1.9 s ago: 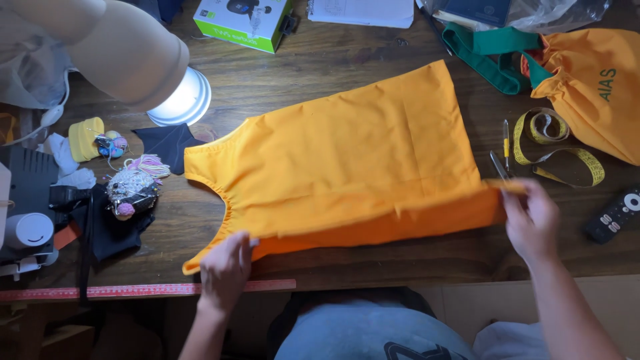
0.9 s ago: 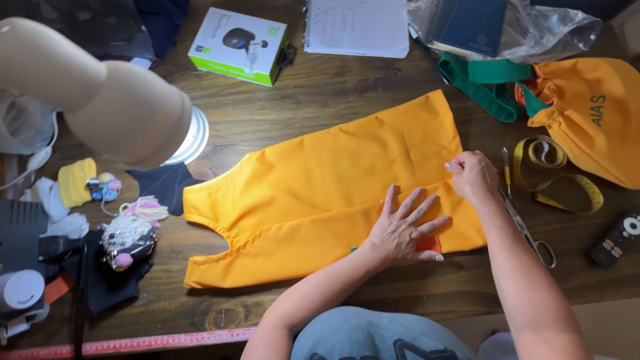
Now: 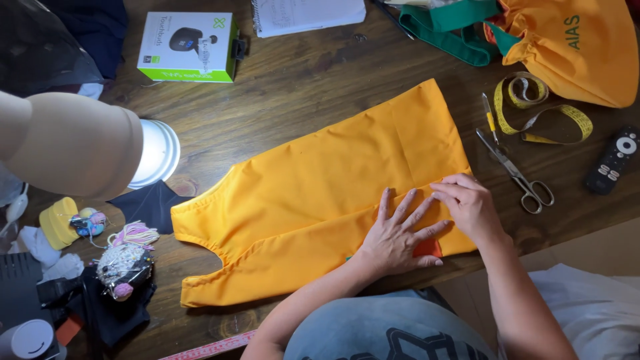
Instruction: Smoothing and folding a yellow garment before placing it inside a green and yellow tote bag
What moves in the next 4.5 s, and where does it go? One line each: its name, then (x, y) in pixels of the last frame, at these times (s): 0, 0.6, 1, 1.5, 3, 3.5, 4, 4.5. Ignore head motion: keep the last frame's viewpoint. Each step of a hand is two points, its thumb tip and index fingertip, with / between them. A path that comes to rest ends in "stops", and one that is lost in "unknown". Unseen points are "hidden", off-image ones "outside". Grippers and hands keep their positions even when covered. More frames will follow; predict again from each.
yellow sleeveless garment with orange and green panel: (330, 200) (350, 206) stops
left hand: (441, 265)/(450, 222) (445, 266)/(453, 227) (426, 239)/(439, 219) (255, 265)/(234, 236) (308, 202)/(276, 177) stops
right hand: (436, 195)/(435, 184) (566, 243)/(564, 254) (426, 262)/(442, 221) (425, 227)/(454, 180) (462, 87)/(463, 68) (438, 101)/(436, 89) (439, 96)/(441, 85) (443, 89)/(438, 90)

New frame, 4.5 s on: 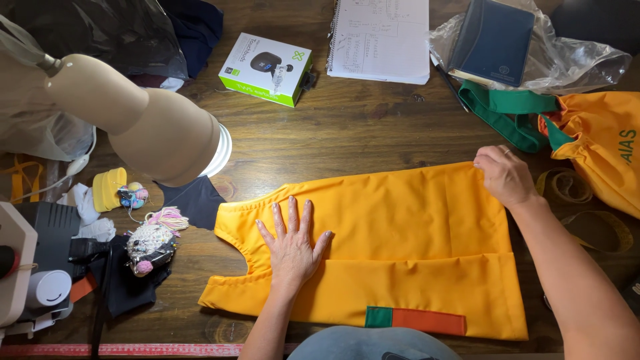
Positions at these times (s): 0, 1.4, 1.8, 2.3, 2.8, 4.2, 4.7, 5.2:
yellow sleeveless garment with orange and green panel: (372, 252) (372, 252) (372, 252) (372, 252) (372, 252) (386, 242) (375, 247) (371, 292)
left hand: (331, 235)/(308, 202) (332, 235)/(310, 202) (332, 235)/(310, 203) (331, 235)/(309, 203) (333, 235)/(311, 203) (326, 213)/(309, 185) (295, 192)/(291, 184) (253, 284)/(261, 285)
right hand: (482, 162)/(477, 163) (513, 163)/(520, 163) (478, 179)/(483, 167) (489, 171)/(492, 174) (497, 163)/(495, 155) unknown

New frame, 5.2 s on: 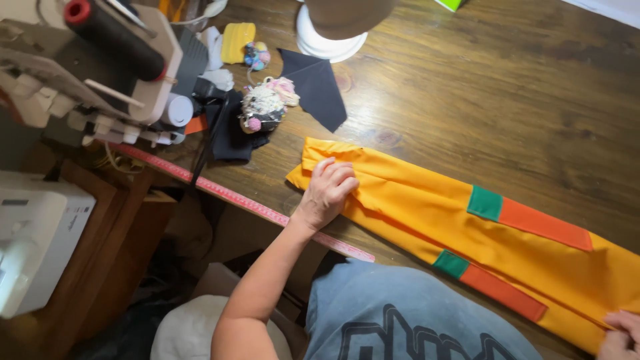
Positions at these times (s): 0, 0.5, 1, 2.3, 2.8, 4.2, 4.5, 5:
yellow sleeveless garment with orange and green panel: (470, 238) (467, 228) (467, 228) (436, 215) (466, 222) (494, 246) (501, 242) (501, 242)
left hand: (348, 180)/(355, 185) (461, 232)/(480, 192) (398, 171)/(405, 137) (486, 279)/(520, 242) (516, 327)/(577, 286) (454, 280)/(490, 237) (464, 290)/(500, 252) (472, 293)/(508, 265)

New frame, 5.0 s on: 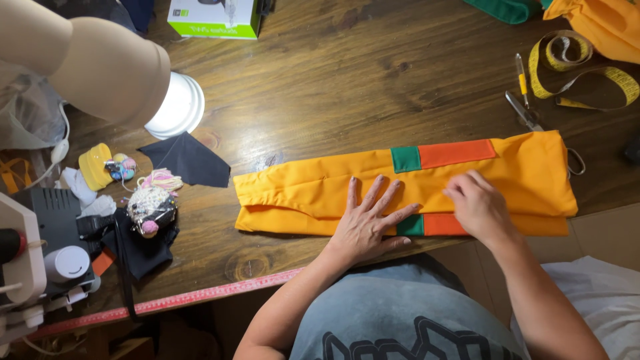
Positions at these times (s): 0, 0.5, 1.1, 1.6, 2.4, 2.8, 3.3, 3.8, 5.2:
yellow sleeveless garment with orange and green panel: (405, 190) (402, 194) (308, 159) (336, 232) (376, 154) (369, 157) (394, 171) (490, 193) outside
left hand: (411, 244)/(418, 204) (414, 253)/(391, 185) (373, 220)/(378, 200) (328, 237)/(339, 210) (363, 172)/(332, 131) (341, 176)/(340, 157) (371, 160)/(374, 146) (466, 194)/(476, 158) (553, 260)/(569, 255)
right hand: (451, 195)/(454, 192) (557, 221)/(539, 234) (355, 202)/(348, 137) (422, 203)/(411, 181) (391, 182)/(417, 150) (385, 193)/(411, 153) (407, 172)/(396, 160) (499, 212)/(486, 191) (587, 269)/(551, 244)

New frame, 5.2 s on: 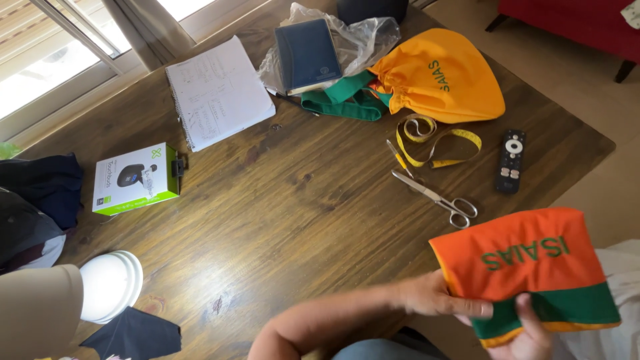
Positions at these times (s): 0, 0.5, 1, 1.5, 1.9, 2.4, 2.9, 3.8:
yellow sleeveless garment with orange and green panel: (525, 275) (519, 274) (515, 274) (428, 291) (388, 265) stops
yellow tote bag with green straps: (438, 77) (448, 74) outside (252, 221) (252, 228) (250, 220) (242, 220) (243, 225)
left hand: (477, 314)/(491, 300) (396, 83)/(410, 74) outside (305, 304)/(289, 268) (293, 288)/(254, 278) (266, 272)/(254, 275) (261, 271)/(252, 264) (252, 243)/(255, 238)

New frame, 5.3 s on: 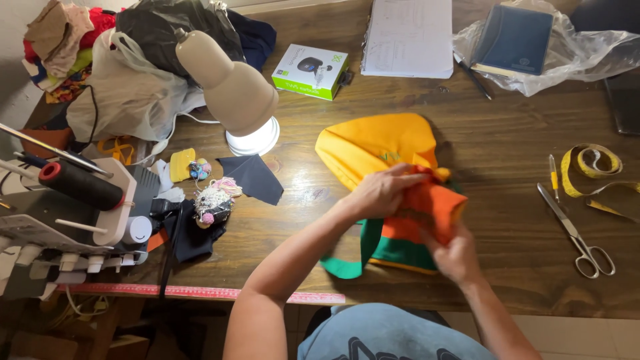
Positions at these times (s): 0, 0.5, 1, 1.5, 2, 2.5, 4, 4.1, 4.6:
yellow sleeveless garment with orange and green panel: (420, 220) (418, 246) (447, 250) (450, 254) hidden hidden hidden hidden hidden
yellow tote bag with green straps: (380, 155) (405, 170) (407, 185) (406, 194) (408, 194) (405, 208) (426, 190) (424, 176) (417, 239)
left hand: (398, 191)/(427, 175) (426, 223)/(455, 229) (438, 241)/(430, 238) (446, 238)/(446, 235) (437, 256)/(445, 258) (472, 285)/(474, 270) (435, 232)/(428, 209) (441, 226)/(439, 183) (427, 213)/(423, 202)
right hand: (422, 231)/(437, 211) (425, 211)/(418, 210) (478, 217)/(465, 206) (468, 242)/(446, 228) (461, 224)/(447, 210) (458, 226)/(447, 209) (485, 159)/(488, 158) (471, 122)/(473, 120) (441, 195)/(437, 174)

